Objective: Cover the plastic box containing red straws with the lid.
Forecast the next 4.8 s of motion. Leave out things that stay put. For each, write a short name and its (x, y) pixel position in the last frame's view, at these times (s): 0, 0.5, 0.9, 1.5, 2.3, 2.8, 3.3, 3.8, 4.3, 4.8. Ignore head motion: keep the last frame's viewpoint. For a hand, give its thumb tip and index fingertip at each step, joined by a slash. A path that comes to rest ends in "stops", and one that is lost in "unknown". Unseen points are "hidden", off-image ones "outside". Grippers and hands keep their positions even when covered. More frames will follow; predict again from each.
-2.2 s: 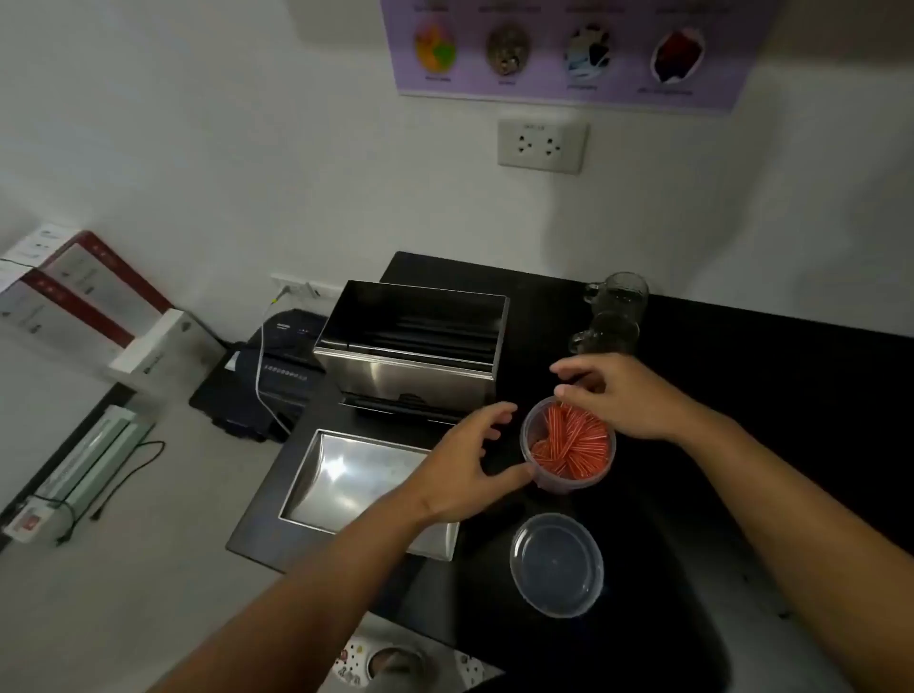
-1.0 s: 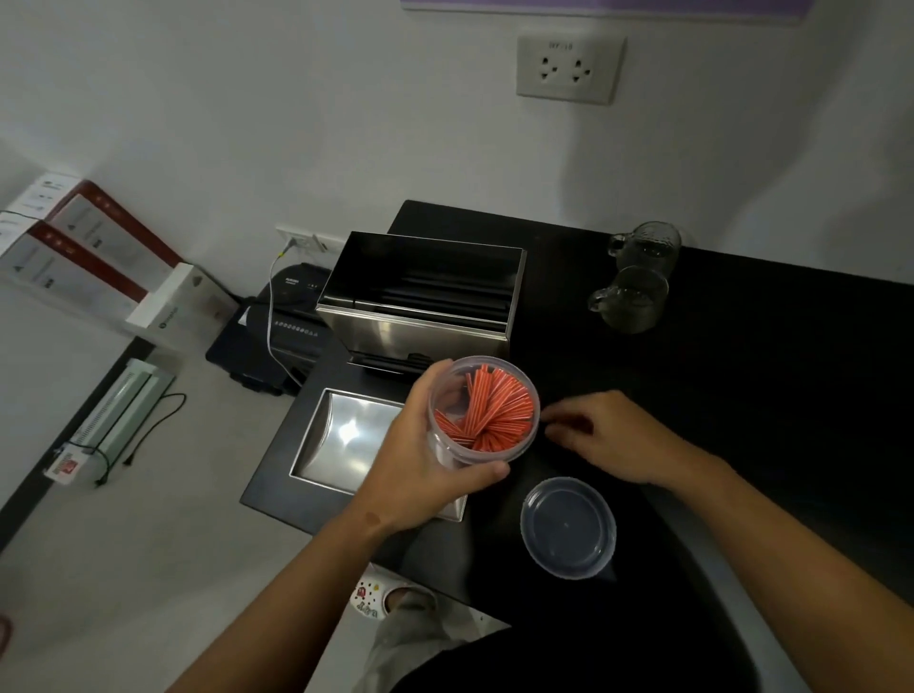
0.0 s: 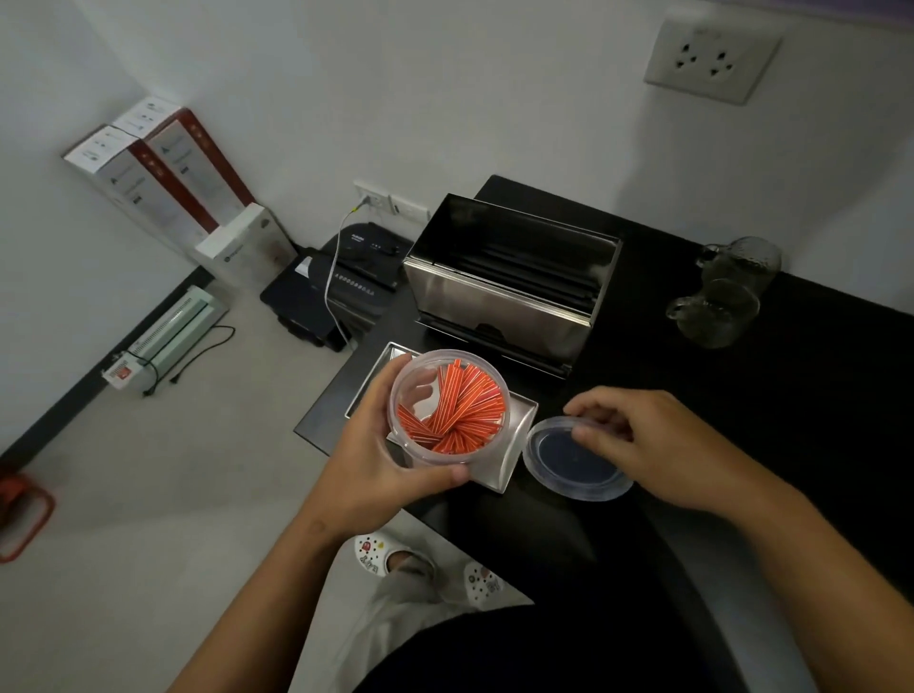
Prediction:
clear plastic tub of red straws: (448, 412) (428, 427) (406, 429) (389, 448) (370, 449) (357, 449) (340, 472) (338, 470) (339, 433) (331, 448)
round clear plastic lid: (577, 459) (485, 385) (438, 395) (416, 400) (332, 410) (307, 406) (310, 433) (303, 428) (334, 401) (328, 428)
left hand: (457, 472)/(427, 363) (446, 479)/(407, 371) (422, 470)/(387, 375) (394, 429)/(379, 363) (358, 404)/(355, 341) (303, 374)/(345, 342) (304, 394)/(339, 361) (287, 390)/(330, 357) (281, 415)/(321, 415) (289, 409)/(320, 414)
right hand: (575, 427)/(560, 410) (504, 395)/(496, 363) (468, 418)/(453, 382) (417, 459)/(421, 372) (366, 451)/(360, 372) (352, 429)/(338, 365) (333, 480)/(337, 384) (322, 463)/(324, 361) (339, 437)/(350, 339) (323, 437)/(340, 348)

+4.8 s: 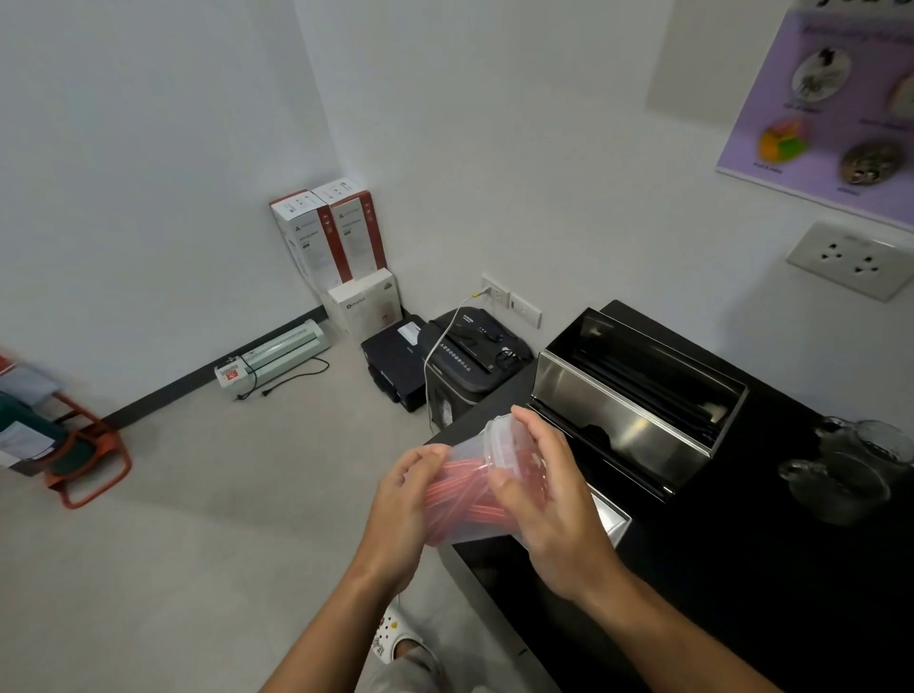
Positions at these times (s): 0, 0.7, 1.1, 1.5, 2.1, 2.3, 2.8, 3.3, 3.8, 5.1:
clear plastic tub of red straws: (476, 487) (483, 466) (489, 468) (477, 463) (470, 453) (472, 454) (467, 474) (487, 463) (484, 442) (732, 541)
round clear plastic lid: (516, 464) (538, 443) (533, 453) (523, 444) (510, 427) (509, 428) (491, 453) (495, 449) (489, 433) (740, 529)
left hand: (448, 444)/(461, 457) (465, 455)/(459, 427) (446, 415)/(468, 426) (443, 427)/(451, 437) (429, 428)/(434, 432) (430, 432)/(438, 435) (417, 444)/(451, 456) (471, 454)/(465, 411) (444, 434)/(461, 408) (677, 503)/(692, 495)
right hand: (491, 473)/(506, 408) (518, 446)/(519, 386) (503, 465)/(511, 382) (497, 452)/(506, 378) (484, 440)/(497, 367) (483, 442)/(496, 370) (503, 419)/(486, 451) (529, 403)/(506, 449) (529, 397)/(498, 413) (767, 505)/(749, 499)

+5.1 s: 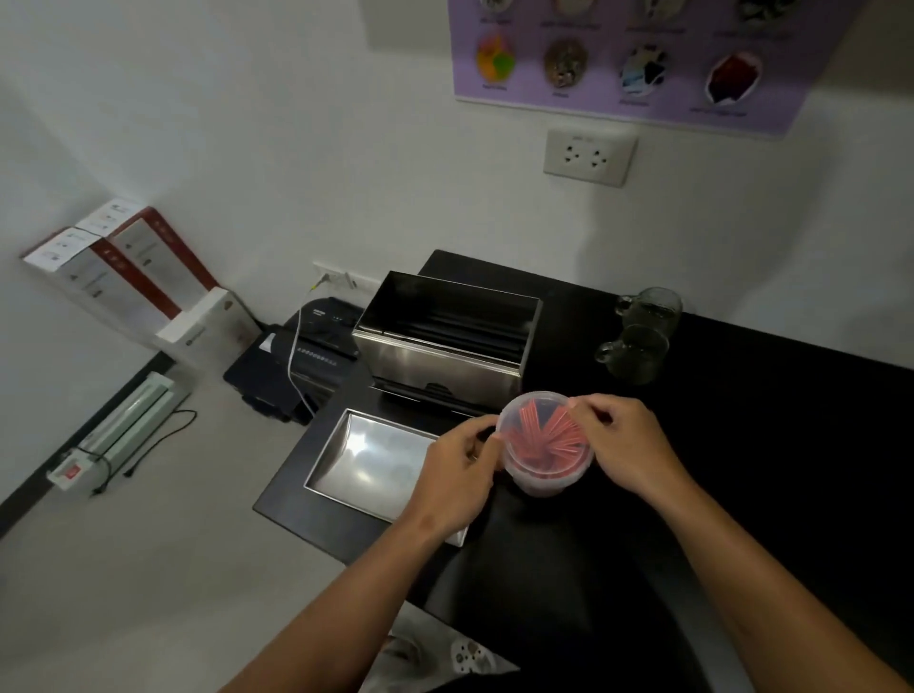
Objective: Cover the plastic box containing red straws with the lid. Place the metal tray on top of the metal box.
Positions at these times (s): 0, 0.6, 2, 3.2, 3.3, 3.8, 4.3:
clear plastic tub of red straws: (544, 447) (580, 456) (573, 455) stops
round clear plastic lid: (546, 434) (585, 449) (577, 450) stops
shiny metal tray: (386, 470) (386, 470) (387, 482) (299, 442) (303, 450) (314, 436) (337, 434)
left hand: (500, 431)/(513, 417) (540, 451)/(544, 428) (363, 499)/(372, 517) (265, 455)/(274, 456) (268, 444)/(281, 454) (277, 449)/(250, 421) (268, 436)/(260, 435)
right hand: (572, 399)/(562, 398) (608, 415)/(600, 414) (430, 444)/(426, 424) (365, 498)/(332, 473) (362, 486)/(331, 461) (381, 402)/(356, 390) (403, 410)/(421, 367)

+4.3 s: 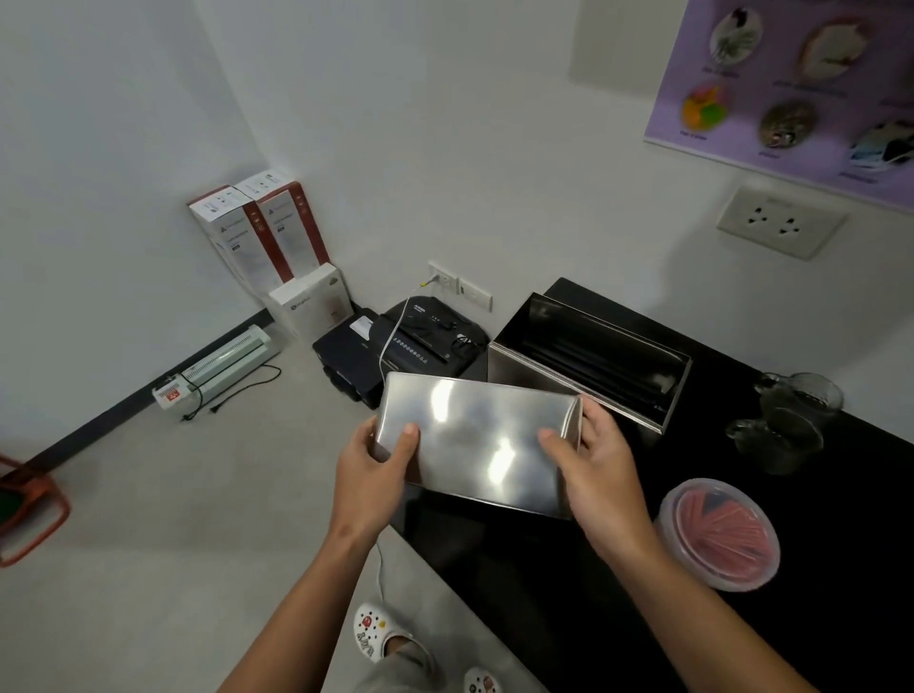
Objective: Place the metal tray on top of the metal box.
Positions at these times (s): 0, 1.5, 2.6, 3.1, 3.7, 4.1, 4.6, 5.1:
shiny metal tray: (478, 443) (587, 325) (595, 343) (592, 348) stops
left hand: (409, 425)/(400, 421) (532, 303)/(533, 298) (545, 317)/(537, 311) (594, 376)/(582, 326) (588, 401)/(597, 354) (599, 409)/(609, 358) (596, 408)/(609, 363) (611, 411)/(629, 395)
right hand: (544, 436)/(566, 398) (631, 331)/(682, 319) (651, 361)/(679, 340) (657, 371)/(674, 347) (664, 379)/(690, 351) (651, 446)/(653, 373) (656, 443)/(651, 381) (666, 440)/(664, 411)

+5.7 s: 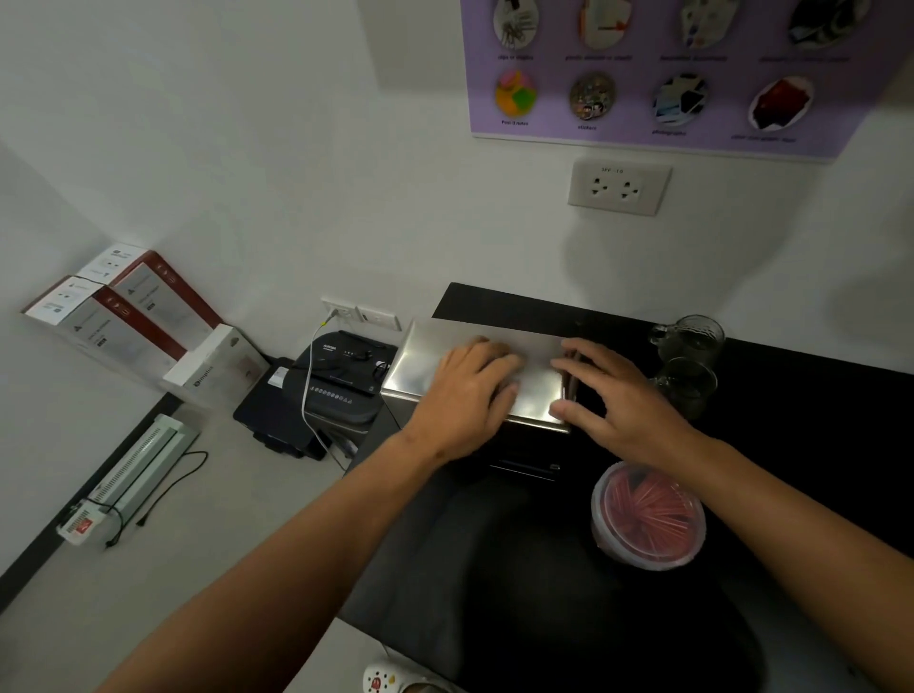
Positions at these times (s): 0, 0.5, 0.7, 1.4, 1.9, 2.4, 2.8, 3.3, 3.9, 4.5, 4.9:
shiny metal tray: (480, 372) (479, 372) (479, 370) (486, 374) (485, 370) (482, 371) (481, 369) (480, 353) (491, 293) (494, 264) (495, 263)
stainless steel dispenser box: (477, 414) (477, 414) (477, 414) (477, 414) (477, 414) (479, 419) (479, 416) (477, 400) (487, 339) (491, 311) (491, 310)
left hand: (510, 383)/(512, 361) (496, 371)/(504, 354) (467, 376)/(474, 355) (389, 379)/(393, 362) (391, 379)/(401, 357) (396, 394)/(394, 361) (411, 389)/(398, 346) (414, 372)/(403, 336) (428, 313)/(416, 287) (436, 282)/(426, 256) (435, 279)/(429, 263)
right hand: (555, 404)/(555, 360) (545, 385)/(548, 345) (541, 380)/(544, 347) (420, 349)/(416, 331) (482, 374)/(478, 335) (538, 434)/(565, 352) (515, 414)/(570, 339) (518, 392)/(576, 325) (519, 326)/(577, 276) (520, 293)/(577, 248) (518, 292)/(578, 247)

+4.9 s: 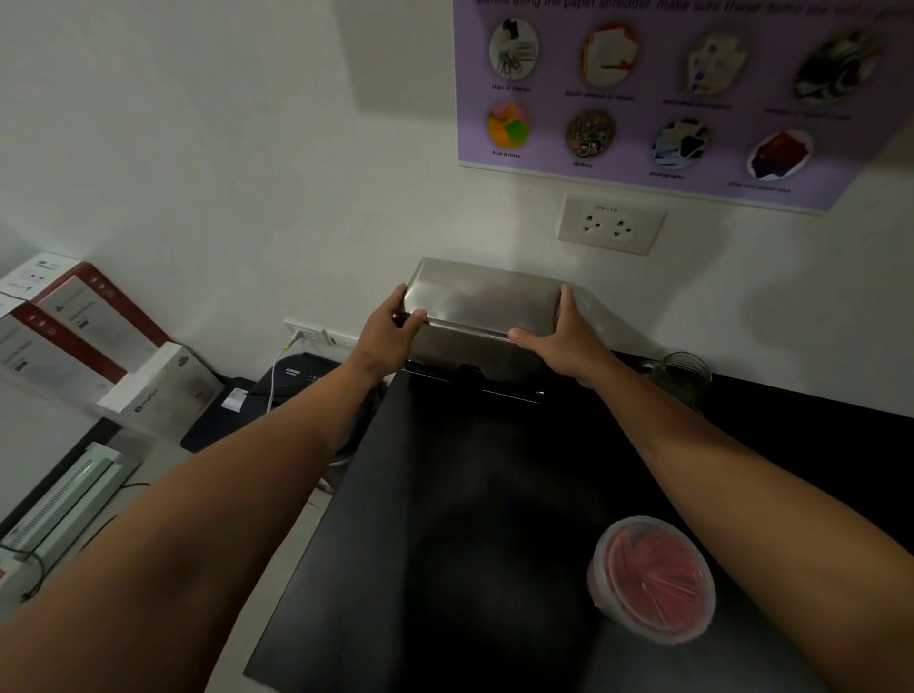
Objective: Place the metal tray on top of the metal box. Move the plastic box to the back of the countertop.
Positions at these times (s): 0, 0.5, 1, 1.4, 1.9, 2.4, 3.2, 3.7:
clear plastic tub of red straws: (650, 580) (650, 580) (650, 580) (647, 577) (626, 541) (597, 444) (608, 364) (612, 356)
round clear plastic lid: (656, 579) (656, 579) (656, 579) (652, 574) (631, 535) (602, 433) (613, 350) (616, 342)
left hand: (418, 315)/(410, 296) (429, 389)/(417, 358) (553, 549)/(540, 486) (642, 628)/(638, 550) (611, 571)/(583, 506) (589, 458)/(584, 418) (609, 381)/(596, 344) (623, 360)/(597, 336)
right hand: (509, 332)/(568, 283) (615, 398)/(611, 356) (675, 554)/(661, 487) (661, 631)/(663, 531) (645, 602)/(654, 485) (617, 472)/(627, 400) (626, 382)/(624, 334) (631, 360)/(638, 316)

